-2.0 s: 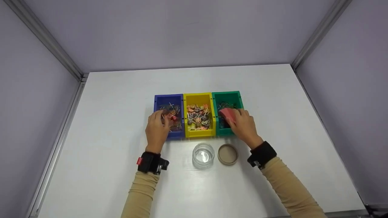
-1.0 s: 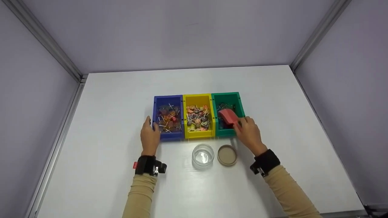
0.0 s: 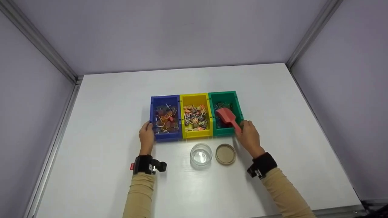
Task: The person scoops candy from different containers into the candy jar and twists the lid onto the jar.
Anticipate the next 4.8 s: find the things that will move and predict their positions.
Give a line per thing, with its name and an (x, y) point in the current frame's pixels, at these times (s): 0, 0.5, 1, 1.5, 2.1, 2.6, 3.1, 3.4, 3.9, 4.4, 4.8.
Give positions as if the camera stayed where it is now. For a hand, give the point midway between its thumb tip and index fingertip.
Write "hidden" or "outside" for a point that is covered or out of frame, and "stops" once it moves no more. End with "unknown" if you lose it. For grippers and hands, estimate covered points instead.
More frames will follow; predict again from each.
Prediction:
pink plastic scoop: (227, 117) (227, 116) (228, 117) (229, 117) (230, 116) (231, 116) (234, 118) (234, 121) stops
right hand: (239, 127) (237, 127) (236, 126) (236, 126) (237, 126) (239, 122) (241, 119) (243, 121) (241, 119) (240, 116) (240, 115)

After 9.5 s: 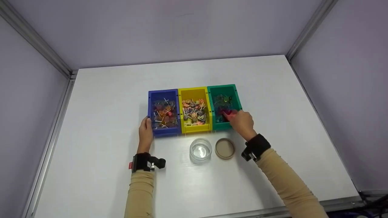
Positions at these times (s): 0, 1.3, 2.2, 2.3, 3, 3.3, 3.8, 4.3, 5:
pink plastic scoop: (229, 114) (228, 108) (229, 109) (229, 109) (231, 108) (231, 108) (231, 110) (230, 113) (227, 126)
right hand: (233, 119) (230, 115) (231, 114) (231, 115) (233, 116) (233, 116) (235, 118) (237, 122) (237, 133)

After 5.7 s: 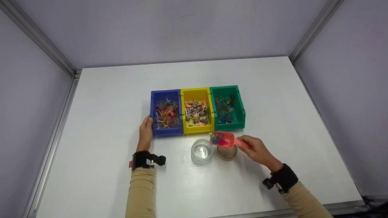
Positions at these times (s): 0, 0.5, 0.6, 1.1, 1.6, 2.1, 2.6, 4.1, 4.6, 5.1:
pink plastic scoop: (226, 140) (223, 146) (223, 145) (223, 145) (222, 145) (222, 144) (221, 143) (231, 120) (232, 118) (230, 117)
right hand: (236, 143) (233, 146) (233, 146) (233, 145) (232, 143) (231, 143) (231, 141) (241, 119) (242, 115) (237, 111)

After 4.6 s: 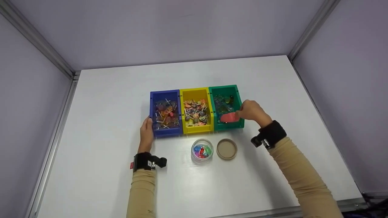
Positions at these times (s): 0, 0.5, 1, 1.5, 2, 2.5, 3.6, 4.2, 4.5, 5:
pink plastic scoop: (231, 117) (230, 117) (228, 118) (225, 115) (224, 117) (224, 118) (224, 113) (224, 110) stops
right hand: (241, 115) (236, 111) (232, 111) (229, 110) (228, 113) stops

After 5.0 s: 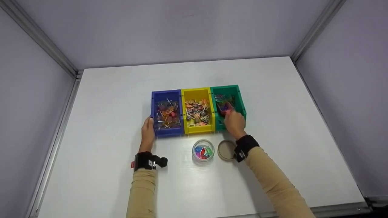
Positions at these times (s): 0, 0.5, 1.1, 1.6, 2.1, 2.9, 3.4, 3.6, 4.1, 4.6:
pink plastic scoop: (226, 109) (226, 109) (227, 108) (227, 108) (228, 107) (231, 109) (231, 112) (232, 114) (228, 122) (223, 134)
right hand: (229, 114) (229, 113) (229, 114) (230, 114) (231, 114) (235, 116) (236, 119) (237, 121) (235, 127) (232, 136)

